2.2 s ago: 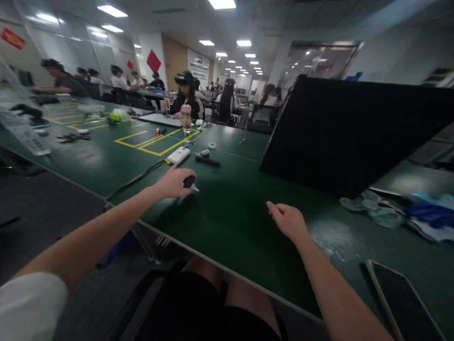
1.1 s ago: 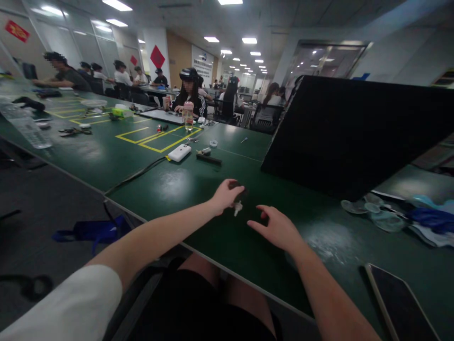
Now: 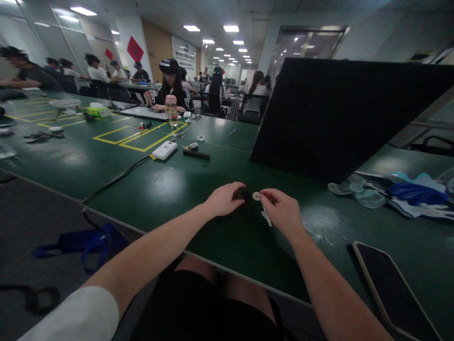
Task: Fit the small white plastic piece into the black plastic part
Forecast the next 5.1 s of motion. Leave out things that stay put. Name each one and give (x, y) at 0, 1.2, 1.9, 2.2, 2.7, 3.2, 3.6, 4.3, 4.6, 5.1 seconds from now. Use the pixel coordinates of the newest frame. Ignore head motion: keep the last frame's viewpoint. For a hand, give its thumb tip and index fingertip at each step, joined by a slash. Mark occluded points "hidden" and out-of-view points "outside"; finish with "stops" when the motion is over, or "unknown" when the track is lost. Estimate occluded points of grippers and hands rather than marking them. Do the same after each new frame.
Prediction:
black plastic part: (242, 195) (242, 196) (240, 197) (242, 196) (200, 180) (188, 180) (181, 168) (246, 190) (232, 184) (235, 185)
small white key-shaped piece: (267, 217) (258, 201) (251, 202) (253, 204) (211, 188) (195, 186) (198, 184) (256, 208) hidden hidden
small round pale disc: (256, 196) (245, 198) (244, 198) (244, 198) (204, 182) (193, 182) (184, 182) (184, 182) (184, 182) (273, 230)
left hand: (243, 200)/(246, 186) (244, 203)/(248, 191) (244, 204)/(246, 190) (244, 205)/(247, 191) (203, 188)/(208, 176) (184, 185)/(195, 175) (183, 163)/(181, 162) (246, 181)/(244, 181) (240, 187)/(234, 179) (242, 192)/(239, 179)
right hand: (260, 196)/(258, 193) (253, 205)/(253, 193) (255, 201)/(253, 198) (257, 194)/(257, 201) (253, 199)/(255, 204) (248, 206)/(249, 207) (248, 207)/(249, 209) (249, 209)/(251, 202) (260, 198)/(256, 196) (265, 225)/(270, 226)

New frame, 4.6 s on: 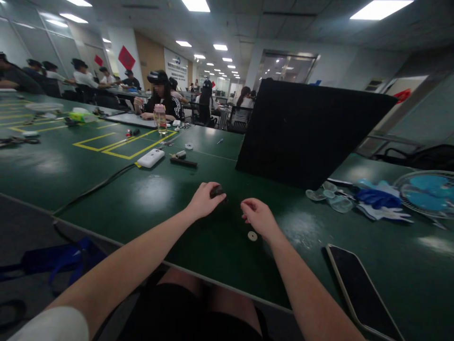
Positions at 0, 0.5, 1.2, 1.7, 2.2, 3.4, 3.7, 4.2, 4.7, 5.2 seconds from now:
black plastic part: (216, 191) (219, 193) (227, 203) (227, 204) (227, 204) (225, 203) (225, 204) (225, 203) (202, 189) (170, 193)
small white key-shaped piece: hidden hidden hidden (247, 210) (251, 206) (236, 208) (236, 208) (236, 209) (214, 191) (180, 197)
small round pale disc: (253, 236) (254, 236) hidden hidden (230, 207) (228, 205) (229, 205) (228, 206) (205, 189) (179, 194)
left hand: (223, 194)/(219, 186) (225, 199)/(223, 187) (224, 208)/(230, 194) (228, 212)/(232, 198) (227, 211)/(231, 198) (227, 210)/(230, 197) (228, 211)/(230, 198) (227, 211)/(230, 198) (204, 195)/(204, 182) (166, 198)/(180, 192)
right hand: (242, 205)/(239, 203) (247, 231)/(252, 232) (257, 220)/(261, 221) (236, 208)/(235, 197) (247, 211)/(241, 199) (240, 208)/(237, 205) (240, 208)/(236, 200) (237, 205)/(243, 213) (240, 202)/(243, 207) (237, 205)/(240, 207)

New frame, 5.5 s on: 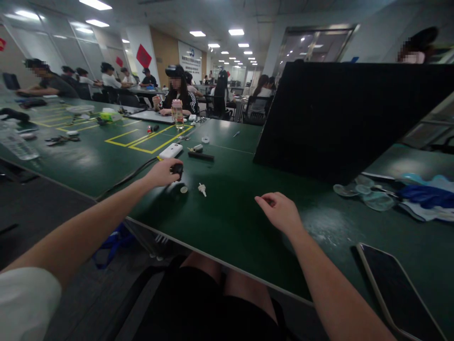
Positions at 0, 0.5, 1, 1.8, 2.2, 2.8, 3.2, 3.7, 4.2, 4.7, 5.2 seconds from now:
black plastic part: (177, 170) (216, 175) (240, 182) (248, 193) (250, 198) (247, 195) (247, 197) (246, 197) (249, 197) (207, 181) (165, 175)
small white key-shaped piece: (202, 189) (229, 199) (259, 210) (281, 198) (271, 202) (261, 201) (261, 200) (257, 202) (259, 204) (217, 185) (177, 178)
small round pale disc: (184, 189) (207, 197) (228, 197) (267, 196) (254, 202) (250, 198) (250, 199) (250, 199) (252, 200) (210, 183) (195, 186)
left hand: (180, 176)/(184, 166) (219, 175)/(216, 170) (246, 183)/(240, 176) (248, 200)/(250, 186) (253, 207)/(253, 193) (250, 203)/(250, 190) (249, 202)/(250, 190) (251, 205)/(252, 192) (250, 205)/(253, 192) (209, 188)/(209, 176) (165, 180)/(172, 173)
right hand: (257, 199)/(260, 202) (248, 208)/(250, 206) (252, 212)/(252, 204) (268, 197)/(270, 196) (260, 200)/(259, 194) (262, 204)/(260, 194) (265, 200)/(261, 197) (260, 201)/(258, 197) (260, 197)/(263, 200) (261, 196)/(266, 200) (255, 204)/(258, 205)

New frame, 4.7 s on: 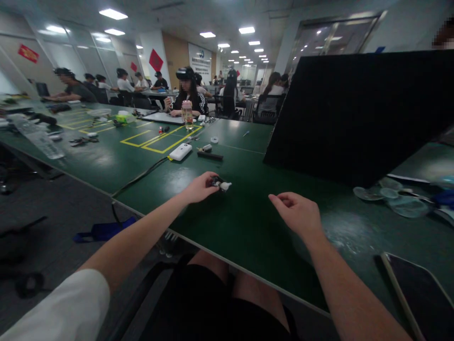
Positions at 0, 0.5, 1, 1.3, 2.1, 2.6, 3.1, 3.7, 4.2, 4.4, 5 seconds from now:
black plastic part: (215, 181) (175, 175) (193, 163) (246, 176) (245, 185) (254, 200) (255, 201) (255, 200) stops
small white key-shaped piece: (226, 186) (185, 178) (194, 177) (246, 195) hidden hidden (283, 206) (278, 200) (263, 211) (264, 208) (274, 194)
small round pale disc: (218, 184) (204, 186) (191, 187) (239, 200) (253, 202) (264, 203) (260, 205) (258, 203) (256, 199) stops
left hand: (217, 188)/(218, 176) (174, 179)/(182, 173) (196, 161)/(193, 160) (244, 170)/(243, 172) (247, 191)/(245, 178) (256, 207)/(259, 195) (258, 210)/(261, 196) (258, 208)/(260, 195) (258, 205)/(257, 193) stops
right hand: (271, 198)/(276, 202) (265, 206)/(268, 207) (265, 207)/(267, 210) (260, 217)/(268, 194) (273, 229)/(279, 226) (268, 203)/(265, 201) (276, 209)/(270, 198) (267, 197)/(269, 189) (262, 204)/(264, 203) (264, 200)/(264, 205) (273, 194)/(272, 189)

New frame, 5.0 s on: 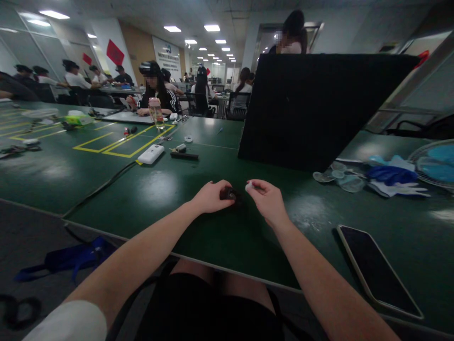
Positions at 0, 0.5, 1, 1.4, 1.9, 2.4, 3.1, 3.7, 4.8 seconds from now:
black plastic part: (228, 194) (228, 195) (225, 191) (167, 179) (149, 166) (210, 174) (218, 177) (231, 194) (228, 193)
small white key-shaped piece: (249, 187) (241, 195) (238, 195) (176, 184) (165, 183) (206, 199) (269, 223) hidden (247, 196)
small round pale disc: (232, 196) (231, 196) (229, 193) (194, 190) (153, 187) hidden hidden (237, 196) (231, 195)
left hand: (232, 202)/(232, 189) (231, 202)/(230, 189) (227, 202)/(230, 188) (170, 184)/(174, 172) (154, 171)/(153, 158) (219, 176)/(214, 169) (226, 182)/(220, 171) (236, 204)/(237, 190) (232, 199)/(231, 186)
right hand: (247, 187)/(246, 182) (242, 193)/(242, 193) (245, 187)/(245, 194) (250, 186)/(247, 197) (248, 187)/(247, 187) (238, 199)/(242, 195) (248, 202)/(250, 201) (242, 196)/(235, 194) (246, 199)/(245, 193)

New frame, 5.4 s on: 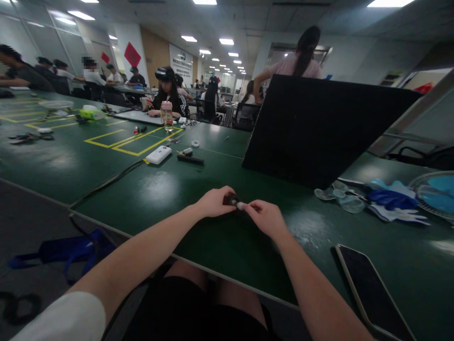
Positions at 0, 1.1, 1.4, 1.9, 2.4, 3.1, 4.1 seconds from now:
black plastic part: (231, 200) (143, 161) (179, 166) (236, 184) (233, 194) (233, 202) (234, 202)
small white key-shaped piece: (242, 206) (162, 182) (177, 178) (244, 210) (254, 207) (258, 207) (251, 212)
small round pale disc: (234, 202) (148, 183) (170, 184) (242, 215) (241, 212) (241, 207) (241, 206)
left hand: (235, 209)/(236, 195) (153, 167)/(151, 159) (182, 167)/(180, 164) (236, 187)/(234, 181) (233, 199)/(232, 186) (237, 211)/(239, 197) (237, 211)/(240, 198)
right hand: (245, 205)/(247, 210) (243, 205)/(244, 214) (242, 208)/(244, 211) (239, 219)/(241, 205) (249, 208)/(251, 200) (247, 206)/(248, 206) (242, 212)/(239, 207)

